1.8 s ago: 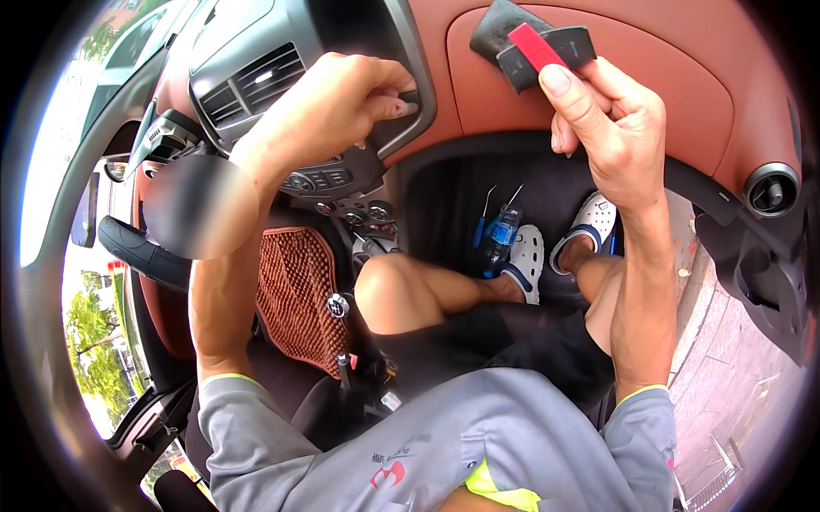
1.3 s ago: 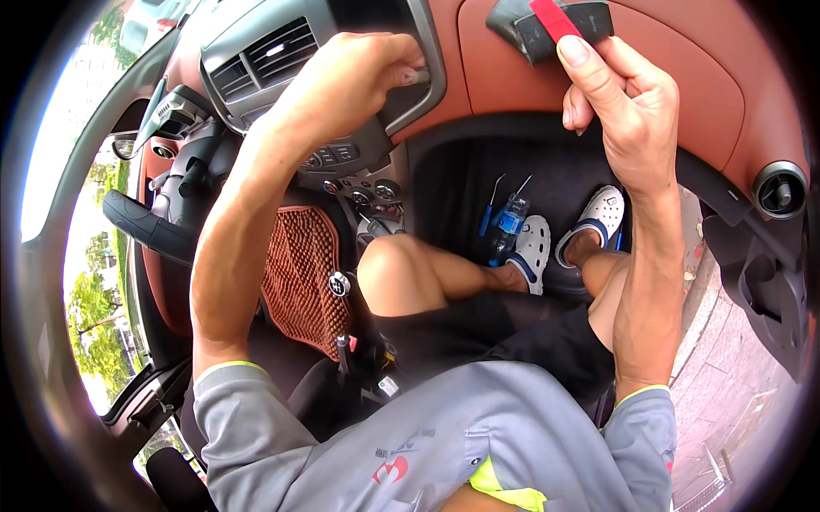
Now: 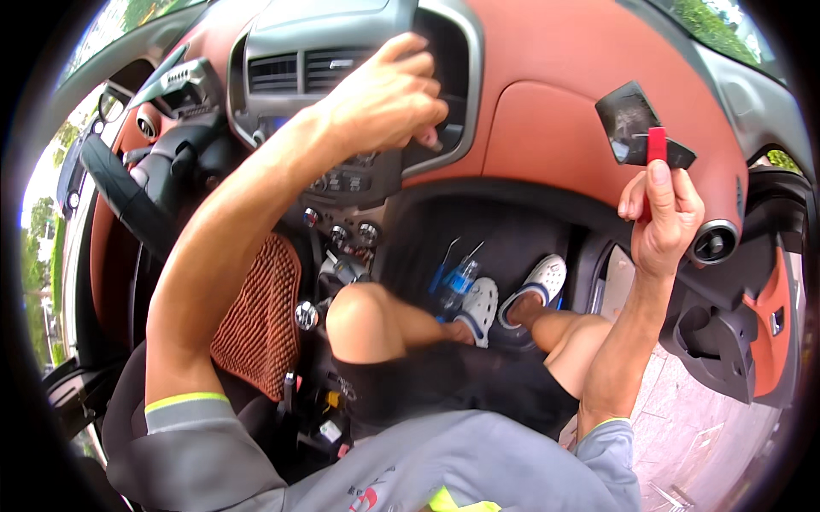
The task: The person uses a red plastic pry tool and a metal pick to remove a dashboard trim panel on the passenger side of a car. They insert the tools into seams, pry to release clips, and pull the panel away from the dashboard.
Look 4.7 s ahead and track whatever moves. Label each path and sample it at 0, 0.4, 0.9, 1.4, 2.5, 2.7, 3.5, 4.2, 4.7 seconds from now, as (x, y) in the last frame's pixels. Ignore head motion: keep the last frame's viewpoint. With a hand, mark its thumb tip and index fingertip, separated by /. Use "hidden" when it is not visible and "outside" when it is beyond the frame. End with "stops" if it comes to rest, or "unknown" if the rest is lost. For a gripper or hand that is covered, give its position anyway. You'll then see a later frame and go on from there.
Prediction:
red plastic pry tool: (657, 148) (628, 15) (682, 50) (474, 200) (449, 150) (459, 152) (447, 148) (445, 140) (446, 152)
black rubber liner piece: (637, 128) outside outside hidden hidden hidden hidden hidden hidden
left hand: (421, 132)/(420, 122) (422, 141)/(417, 125) (431, 143)/(422, 125) (434, 128)/(420, 115) (438, 136)/(426, 122) (457, 140)/(444, 125) (446, 126)/(436, 111) (437, 120)/(429, 111) (444, 131)/(434, 120)
right hand: (660, 158)/(645, 186) (638, 23)/outside (681, 56)/(680, 48) (476, 209)/(466, 220) (455, 142)/(452, 162) (462, 147)/(459, 166) (445, 150)/(452, 169) (432, 159)/(428, 173) (441, 157)/(443, 179)

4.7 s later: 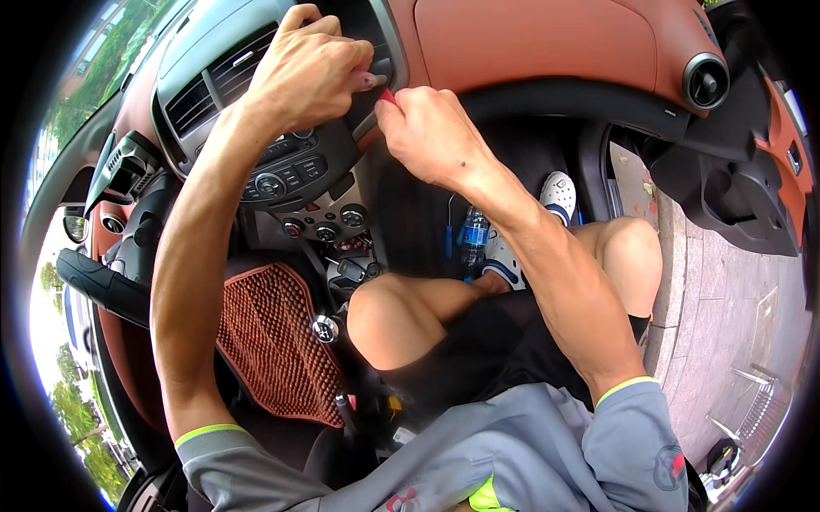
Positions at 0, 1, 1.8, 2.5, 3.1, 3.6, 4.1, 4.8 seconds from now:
red plastic pry tool: (387, 97) hidden (383, 99) (368, 120) (358, 128) stops
right hand: (382, 102)/(397, 127) (384, 116)/(393, 132) (399, 100)/(413, 118) (367, 126)/(388, 122) (364, 125)/(370, 165) (358, 127)/(366, 162) (355, 129)/(363, 160) (357, 138)/(362, 161)

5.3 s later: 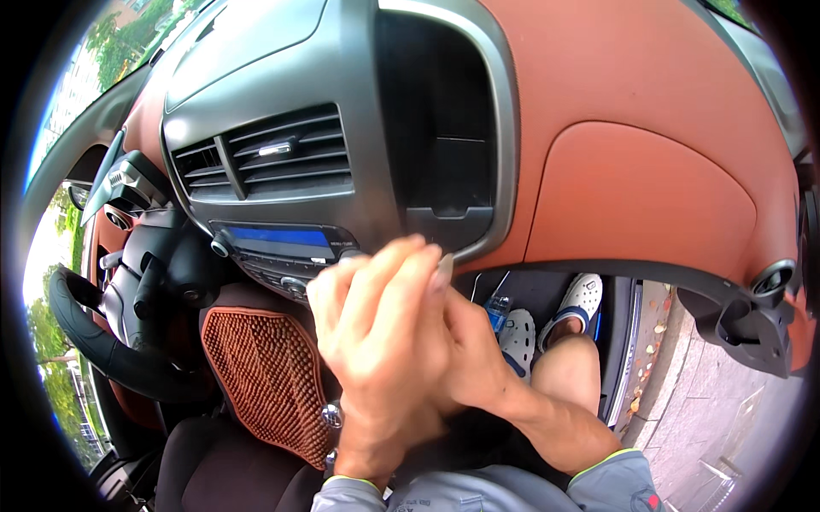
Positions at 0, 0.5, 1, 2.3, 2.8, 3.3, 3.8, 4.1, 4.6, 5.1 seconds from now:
red plastic pry tool: (422, 280) (429, 298) (424, 293) (426, 282) (416, 287) (412, 283) (426, 275) (420, 273) (416, 257) (422, 273)
left hand: (424, 269)/(425, 253) (401, 354)/(399, 343) (395, 362)/(398, 357) (375, 327)/(386, 334) (383, 333)/(391, 330) (362, 316)/(370, 318) (369, 309)/(377, 308) (365, 301)/(368, 298) (365, 281)/(368, 279) (363, 292)/(370, 290)
right hand: (407, 306)/(407, 296) (408, 316)/(407, 329) (408, 313)/(419, 320) (408, 302)/(419, 301) (397, 313)/(411, 309) (403, 302)/(411, 327) (424, 294)/(427, 320) (430, 291)/(431, 319) (425, 268)/(445, 296) (427, 307)/(443, 309)

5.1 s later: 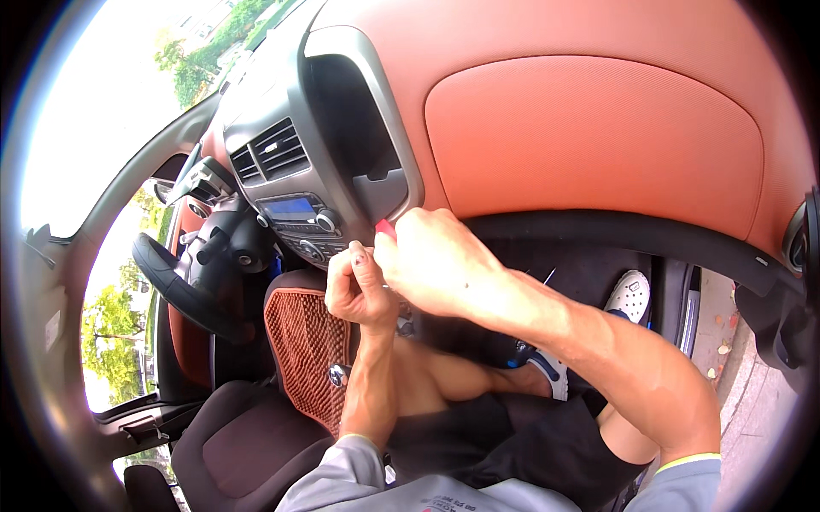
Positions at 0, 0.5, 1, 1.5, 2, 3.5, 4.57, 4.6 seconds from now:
red plastic pry tool: (386, 229) (384, 227) (381, 239) (387, 213) (390, 218) (357, 142) (349, 138) (351, 138)
left hand: (359, 252)/(367, 253) (340, 240)/(361, 248) (372, 257)/(368, 254) (374, 236)/(345, 239) (382, 243)/(354, 241) (257, 77)/(256, 69) (291, 33)/(293, 56) (291, 33)/(292, 56)
right hand: (383, 255)/(412, 266) (368, 241)/(381, 271) (408, 268)/(431, 265) (414, 241)/(435, 241) (410, 241)/(431, 248) (372, 143)/(388, 152) (382, 160)/(392, 160) (384, 161)/(392, 160)

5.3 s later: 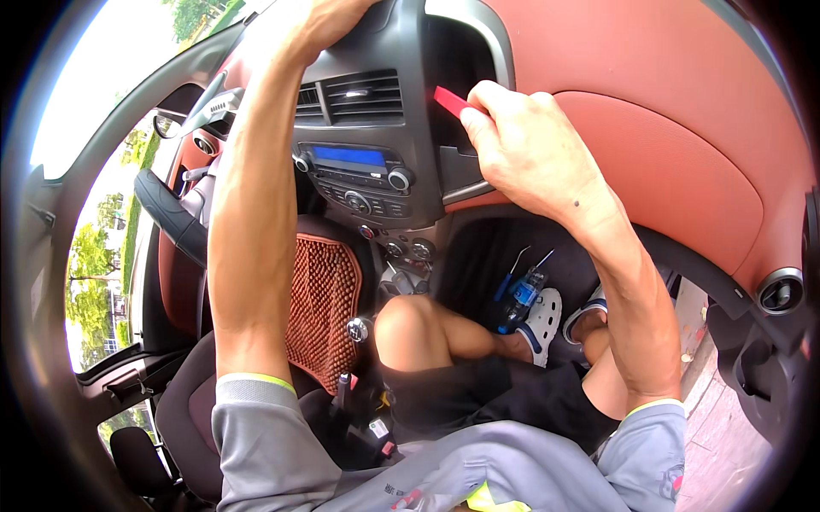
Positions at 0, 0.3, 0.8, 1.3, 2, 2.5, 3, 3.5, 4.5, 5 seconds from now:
red plastic pry tool: (454, 104) (455, 104) (461, 31) (443, 39) (450, 47) (448, 47) (450, 45) (444, 32) (440, 26) (439, 26)
right hand: (469, 122)/(483, 127) (475, 111)/(488, 124) (489, 66)/(494, 73) (478, 75)/(487, 61) (474, 70)/(479, 44) (478, 70)/(479, 45) (489, 55)/(489, 41) (464, 35)/(466, 12) (459, 33)/(465, 35) (454, 36)/(457, 26)

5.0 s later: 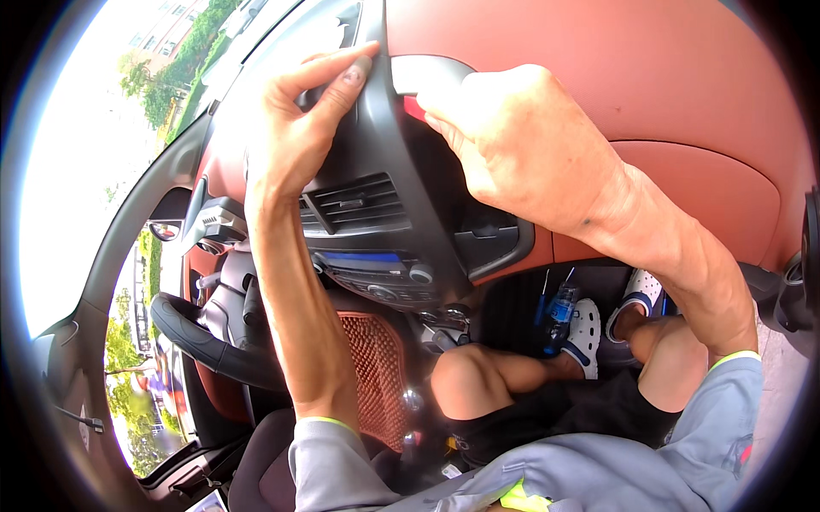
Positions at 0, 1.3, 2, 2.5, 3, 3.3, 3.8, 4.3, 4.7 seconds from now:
red plastic pry tool: (415, 109) (483, 63) (494, 280) (483, 277) (457, 283) (453, 281) (464, 278) (471, 273) (502, 282)
left hand: (366, 69)/(374, 52) (397, 110)/(364, 67) (344, 58)/(340, 38) (294, 23)/(304, 5) unknown
right hand: (435, 116)/(434, 103) (494, 70)/(488, 46) (512, 293)/(519, 283) (490, 288)/(497, 289) (461, 299)/(468, 307) (458, 302)/(462, 304) (467, 291)/(471, 306) (475, 282)/(480, 293) (507, 290)/(512, 300)

